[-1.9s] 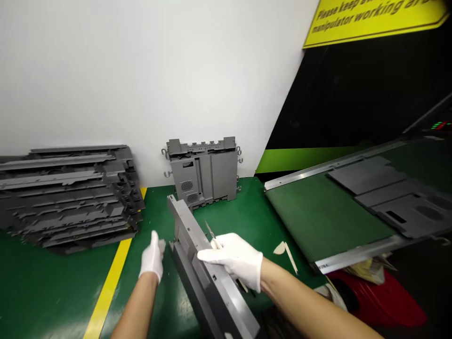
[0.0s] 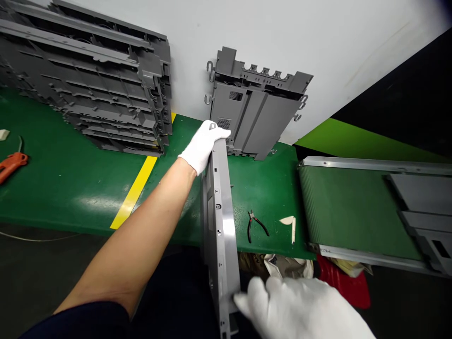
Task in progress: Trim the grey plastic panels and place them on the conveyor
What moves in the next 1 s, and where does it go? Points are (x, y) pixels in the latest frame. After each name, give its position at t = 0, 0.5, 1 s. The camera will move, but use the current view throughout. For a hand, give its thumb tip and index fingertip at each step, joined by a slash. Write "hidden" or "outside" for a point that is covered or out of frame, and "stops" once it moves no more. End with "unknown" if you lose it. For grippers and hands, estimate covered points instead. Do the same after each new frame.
grey plastic panel: (220, 235) (218, 228) (213, 224)
trimming knife: hidden (233, 258) (243, 194)
left hand: (231, 133)/(215, 133) (230, 132)/(214, 133) (217, 116)/(208, 129)

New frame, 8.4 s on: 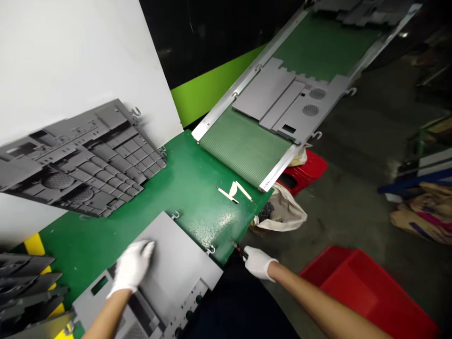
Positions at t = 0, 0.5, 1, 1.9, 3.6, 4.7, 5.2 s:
grey plastic panel: (152, 282) (160, 289) (160, 294) (157, 296) (167, 282) (157, 286) (159, 289)
red and black side cutters: (241, 251) (223, 262) (219, 259) (219, 256) (202, 228) (180, 223) (181, 223)
left hand: (152, 241)/(151, 242) (219, 240)/(205, 251) (221, 241)/(208, 252) (222, 243)/(215, 250) (170, 208)/(168, 212) (173, 211)/(174, 212) (186, 214)/(181, 219)
right hand: (247, 259)/(245, 259) (234, 275)/(229, 267) (229, 271)/(227, 264) (219, 260)/(227, 263) (201, 227)/(208, 238) (179, 225)/(187, 232) (179, 225)/(188, 232)

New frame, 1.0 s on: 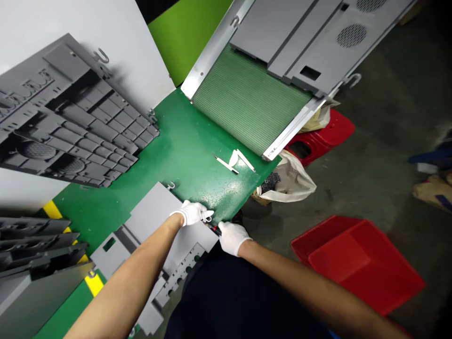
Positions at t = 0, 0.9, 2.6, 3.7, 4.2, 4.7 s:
grey plastic panel: (155, 256) (154, 257) (163, 246) (154, 249) (156, 252) (155, 254)
red and black side cutters: (214, 228) (214, 225) (195, 199) (174, 194) stops
left hand: (215, 212)/(203, 221) (217, 214)/(210, 220) (161, 180)/(161, 184) (166, 182)/(168, 183) (180, 186)/(175, 190) (181, 184)/(175, 189)
right hand: (223, 239)/(222, 232) (212, 229)/(222, 231) (193, 199)/(202, 209) (172, 197)/(182, 203) stops

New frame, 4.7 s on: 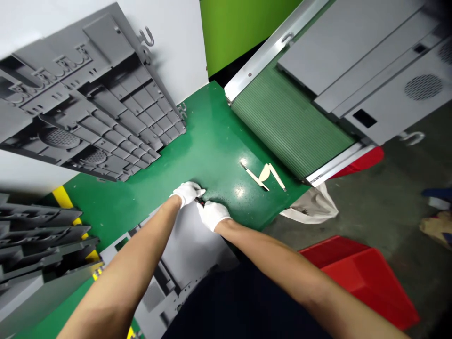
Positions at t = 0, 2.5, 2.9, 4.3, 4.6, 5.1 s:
grey plastic panel: (175, 264) (210, 248) (234, 247) (234, 247) (234, 247) (221, 242)
red and black side cutters: (200, 202) (265, 236) (259, 232) (271, 228) (270, 229) (240, 204)
left hand: (207, 191)/(200, 194) (161, 245)/(150, 258) (176, 232)/(167, 234) (282, 210)/(272, 211) (310, 187)/(294, 191) (220, 173)/(212, 178)
right hand: (198, 203)/(207, 209) (265, 239)/(269, 243) (259, 235)/(265, 239) (273, 230)/(272, 238) (273, 233)/(269, 244) (239, 205)/(240, 214)

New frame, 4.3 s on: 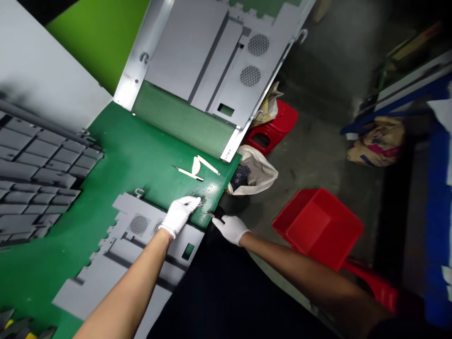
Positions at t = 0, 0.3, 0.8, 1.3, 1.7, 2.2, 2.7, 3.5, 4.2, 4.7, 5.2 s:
grey plastic panel: (134, 264) (134, 264) (138, 261) (122, 262) (127, 262) (132, 265) (138, 267) (140, 259) (140, 259) (126, 293) outside
red and black side cutters: (215, 218) (214, 219) (178, 211) (155, 204) (156, 205) (153, 202) (153, 203) (154, 203) (214, 213) (188, 211) (195, 209)
left hand: (203, 200)/(201, 204) (216, 171)/(214, 178) (143, 190)/(142, 197) (134, 187)/(136, 198) (132, 188)/(136, 197) (136, 188)/(139, 199) (148, 188)/(140, 194) (102, 179)/(110, 185) (139, 177)/(113, 194) unknown
right hand: (214, 219)/(221, 226) (216, 222)/(220, 232) (171, 212)/(182, 218) (145, 207)/(159, 210) (145, 206)/(160, 211) (142, 205)/(157, 208) (141, 204)/(156, 209) (146, 202)/(161, 206) (215, 212)/(219, 225) (180, 191)/(189, 187) (170, 193)/(170, 193)

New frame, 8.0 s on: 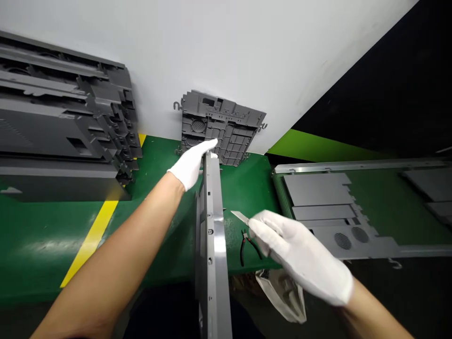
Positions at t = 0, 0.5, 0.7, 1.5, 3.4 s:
grey plastic panel: (212, 245) (213, 230) (213, 230) (219, 230) (246, 258)
trimming knife: (244, 219) (215, 164) (215, 164) (221, 169) (241, 205)
left hand: (219, 144)/(218, 152) (218, 141)/(213, 153) (218, 143)/(213, 153) (224, 144)/(217, 154) (177, 178)/(182, 192)
right hand: (252, 221)/(266, 245) (215, 159)/(229, 171) (215, 162)/(231, 170) (220, 170)/(238, 181) (248, 233)/(268, 238)

